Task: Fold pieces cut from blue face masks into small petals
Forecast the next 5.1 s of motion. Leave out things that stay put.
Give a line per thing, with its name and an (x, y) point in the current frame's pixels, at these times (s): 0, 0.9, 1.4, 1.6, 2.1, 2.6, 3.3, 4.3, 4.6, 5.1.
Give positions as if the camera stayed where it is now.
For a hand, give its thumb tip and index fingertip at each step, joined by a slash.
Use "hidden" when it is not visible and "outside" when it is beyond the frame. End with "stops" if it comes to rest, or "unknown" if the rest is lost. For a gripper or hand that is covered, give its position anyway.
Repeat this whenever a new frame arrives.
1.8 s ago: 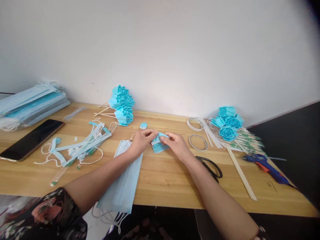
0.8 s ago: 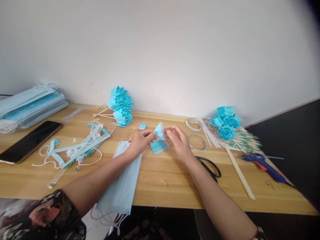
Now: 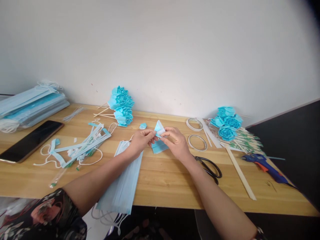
small folded blue mask piece: (159, 129) (160, 132) (161, 132) (161, 133) (164, 133) (162, 134) (160, 134) (161, 136) (159, 135) (159, 134)
right hand: (162, 137)/(161, 138) (163, 135)/(165, 139) (161, 137)/(159, 129) (162, 135)/(159, 134) (165, 133)/(165, 136) (163, 134)/(163, 139) (163, 135)/(163, 138) (162, 135)/(165, 140) (165, 133)/(163, 136) (161, 137)/(162, 138)

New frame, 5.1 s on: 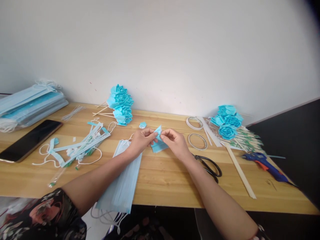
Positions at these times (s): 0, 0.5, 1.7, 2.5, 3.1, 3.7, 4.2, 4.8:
left hand: (159, 133)/(157, 137) (160, 133)/(158, 138) (160, 133)/(157, 134) (154, 125)/(156, 134) (158, 128)/(156, 137) (160, 134)/(157, 136) (158, 130)/(157, 135) (162, 136)/(157, 138)
right hand: (161, 136)/(162, 137) (162, 135)/(163, 130) (165, 133)/(166, 124) (164, 134)/(166, 124) (163, 135)/(164, 125) (164, 134)/(165, 125) (164, 133)/(165, 125) (160, 137)/(161, 127)

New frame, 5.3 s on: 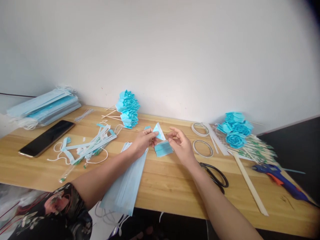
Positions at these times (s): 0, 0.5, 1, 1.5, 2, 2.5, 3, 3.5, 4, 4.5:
small folded blue mask piece: (158, 132) (160, 133) (162, 136) (163, 137) (163, 137) (163, 137) (163, 141) stops
left hand: (160, 133)/(156, 136) (163, 136)/(159, 139) (165, 138)/(160, 141) (166, 138)/(161, 142) (165, 138)/(160, 144) (166, 137)/(161, 144) (166, 144)/(160, 149) (168, 144)/(162, 148) (167, 142)/(161, 146) (167, 140)/(162, 145)
right hand: (169, 139)/(169, 128) (165, 141)/(163, 141) (165, 141)/(166, 139) (165, 140)/(166, 130) (164, 142)/(164, 131) (166, 140)/(165, 133) (164, 142)/(164, 139) (168, 139)/(164, 139) (170, 140)/(163, 138) (169, 140)/(163, 136)

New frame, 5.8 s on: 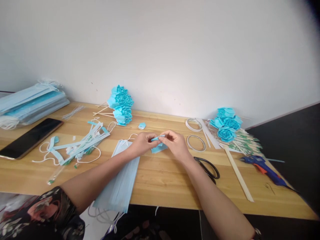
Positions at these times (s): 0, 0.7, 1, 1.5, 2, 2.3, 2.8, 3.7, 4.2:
left hand: (161, 141)/(155, 146) (163, 138)/(156, 143) (163, 138)/(156, 143) (160, 135)/(156, 140) (159, 137)/(154, 142) (159, 133)/(155, 140) (159, 134)/(156, 138) (160, 138)/(156, 141) (159, 137)/(155, 141)
right hand: (160, 138)/(160, 138) (164, 136)/(156, 135) (164, 136)/(155, 134) (165, 132)/(160, 131) (160, 137)/(161, 139) (160, 137)/(161, 140) (159, 138)/(161, 141) (162, 135)/(161, 140) (160, 138)/(161, 140)

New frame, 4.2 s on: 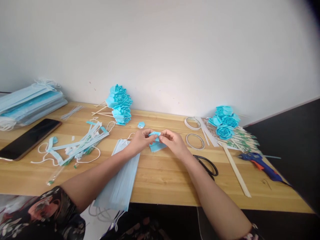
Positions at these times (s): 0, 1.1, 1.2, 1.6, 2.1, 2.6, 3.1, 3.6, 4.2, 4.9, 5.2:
right hand: (159, 136)/(161, 139) (193, 138)/(189, 137) (190, 149)/(186, 147) (188, 151)/(183, 151) (190, 146)/(187, 146) (164, 132)/(161, 132) (164, 136)/(159, 135) (162, 138)/(157, 137) (162, 139)/(155, 136) (159, 139)/(156, 131) (161, 137)/(158, 129)

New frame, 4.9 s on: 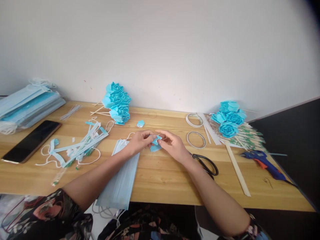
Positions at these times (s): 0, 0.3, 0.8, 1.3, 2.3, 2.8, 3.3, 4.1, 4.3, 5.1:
left hand: (159, 136)/(154, 142) (160, 139)/(156, 141) (160, 138)/(155, 141) (160, 138)/(156, 141) (159, 136)/(155, 145) stops
right hand: (158, 141)/(155, 132) (160, 138)/(158, 129) (161, 138)/(158, 129) (183, 131)/(178, 125) (187, 144)/(186, 145) (179, 138)/(175, 138) (168, 141)/(163, 139) (167, 142)/(160, 140) (166, 142)/(160, 141) (164, 141)/(162, 131)

